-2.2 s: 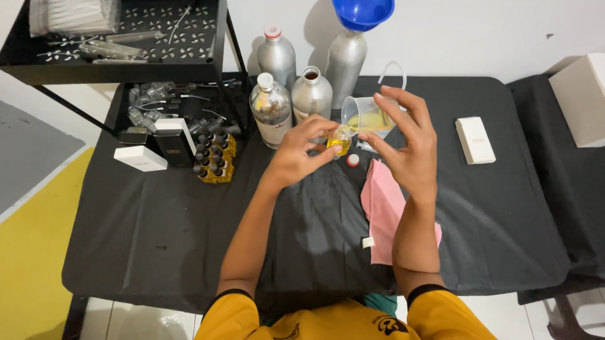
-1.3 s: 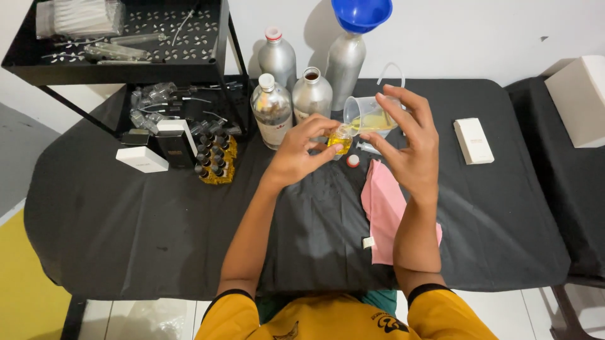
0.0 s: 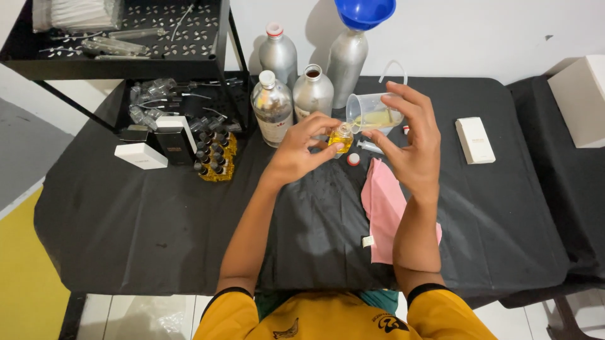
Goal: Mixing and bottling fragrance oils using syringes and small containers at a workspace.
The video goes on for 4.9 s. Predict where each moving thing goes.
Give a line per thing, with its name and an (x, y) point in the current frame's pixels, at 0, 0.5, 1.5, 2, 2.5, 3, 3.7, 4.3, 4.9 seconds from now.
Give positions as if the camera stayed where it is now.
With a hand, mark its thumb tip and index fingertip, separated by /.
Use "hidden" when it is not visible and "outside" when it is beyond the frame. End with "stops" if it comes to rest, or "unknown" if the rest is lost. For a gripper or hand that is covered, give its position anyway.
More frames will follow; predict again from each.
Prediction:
clear plastic measuring cup: (372, 111) (372, 112) (371, 112) (369, 113) (369, 114) (368, 115) (368, 117) (364, 117) (349, 128)
right hand: (365, 128)/(386, 95) (365, 127)/(385, 96) (365, 128)/(382, 96) (362, 129)/(379, 97) (363, 130)/(379, 97) (364, 130)/(378, 99) (367, 130)/(381, 99) (356, 130)/(371, 104) (344, 141)/(351, 118)

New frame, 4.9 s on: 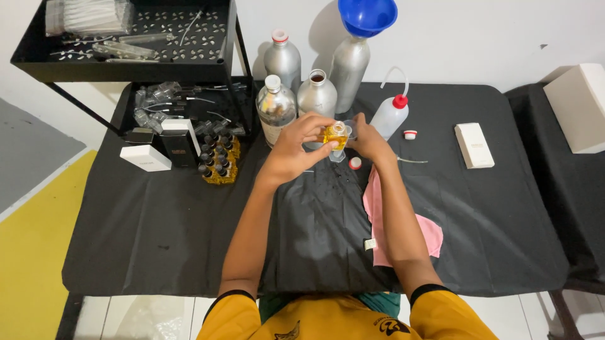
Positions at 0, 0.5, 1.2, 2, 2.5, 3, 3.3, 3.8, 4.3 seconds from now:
small glass perfume bottle: (336, 136) (331, 134) (347, 133) (354, 134) (353, 134) (351, 133) (347, 137) (333, 149) (336, 149)
black spray cap with dip tube: (308, 171) (308, 171) (303, 171) (307, 127) (302, 121) (306, 127) (312, 132) (328, 131) (339, 128)
left hand: (335, 144)/(338, 122) (327, 141)/(331, 118) (308, 176)/(301, 166) (307, 131)/(314, 128) (308, 123)/(309, 110) (317, 126)/(317, 119) (329, 131)/(325, 123) (340, 140)/(329, 127) (336, 139)/(335, 114)
right hand: (345, 145)/(352, 122) (366, 134)/(370, 106) (347, 139)/(348, 118) (352, 139)/(355, 117) (350, 142)/(353, 121) (351, 141)/(351, 122) (347, 144)/(346, 126) (336, 153)/(333, 127) (339, 153)/(340, 111)

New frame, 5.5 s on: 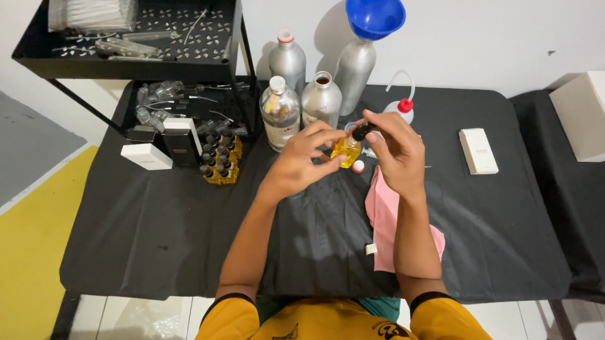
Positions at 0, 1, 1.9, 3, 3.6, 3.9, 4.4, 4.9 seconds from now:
left hand: (342, 158)/(347, 133) (344, 158)/(349, 131) (345, 160)/(347, 121) (343, 154)/(349, 120) (343, 155)/(347, 117) stops
right hand: (367, 133)/(364, 112) (353, 141)/(352, 122) (357, 142)/(362, 121) (356, 142)/(357, 124) (356, 145)/(360, 124) (352, 144)/(359, 124) stops

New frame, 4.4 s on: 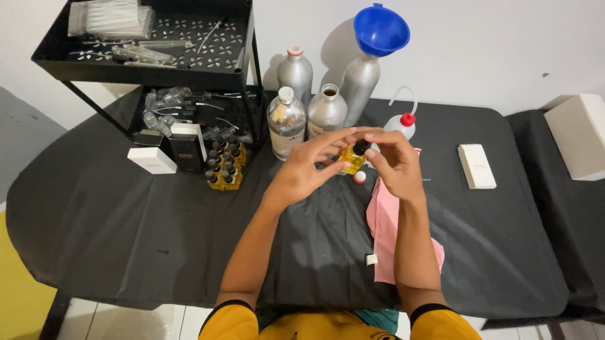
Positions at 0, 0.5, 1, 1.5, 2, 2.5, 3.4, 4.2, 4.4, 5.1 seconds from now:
small glass perfume bottle: (352, 161) (353, 161) (350, 157) (346, 153) (347, 153) (349, 148) (342, 155) (312, 179) (276, 199) (209, 194)
black spray cap with dip tube: (361, 147) (363, 148) (360, 144) (356, 138) (355, 135) (358, 131) (345, 140) (320, 172) (280, 194) (203, 187)
left hand: (348, 165)/(352, 128) (349, 165)/(351, 126) (348, 163)/(348, 125) (348, 157)/(340, 127) (354, 157)/(351, 137) (348, 157)/(343, 133) (343, 149)/(341, 127) (323, 177)/(320, 166) (281, 199)/(280, 187) (203, 195)/(200, 184)
right hand: (359, 153)/(362, 137) (357, 156)/(365, 138) (360, 156)/(367, 129) (356, 147)/(369, 118) (355, 149)/(373, 114) (357, 148)/(374, 116) (344, 160)/(358, 123) (363, 158)/(374, 118) (359, 161)/(367, 119) (355, 168)/(359, 126)

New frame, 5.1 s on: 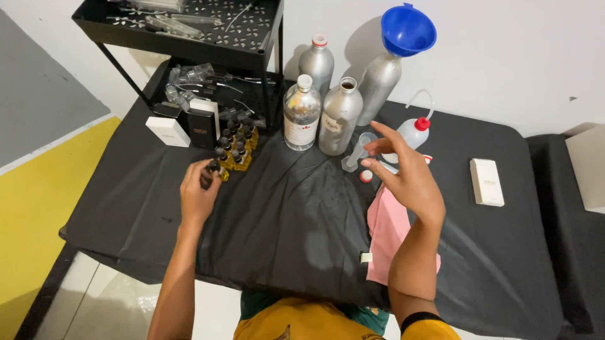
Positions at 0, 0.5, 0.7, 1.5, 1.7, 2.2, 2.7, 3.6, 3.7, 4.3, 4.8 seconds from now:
left hand: (213, 174)/(211, 163) (213, 174)/(211, 163) (213, 174)/(210, 163) (213, 175)/(210, 166) (213, 174)/(211, 166) (215, 173)/(211, 167) (221, 174)/(215, 163) (224, 175)/(217, 157) (224, 174)/(218, 158) (197, 152)/(198, 137) (206, 79)/(206, 77)

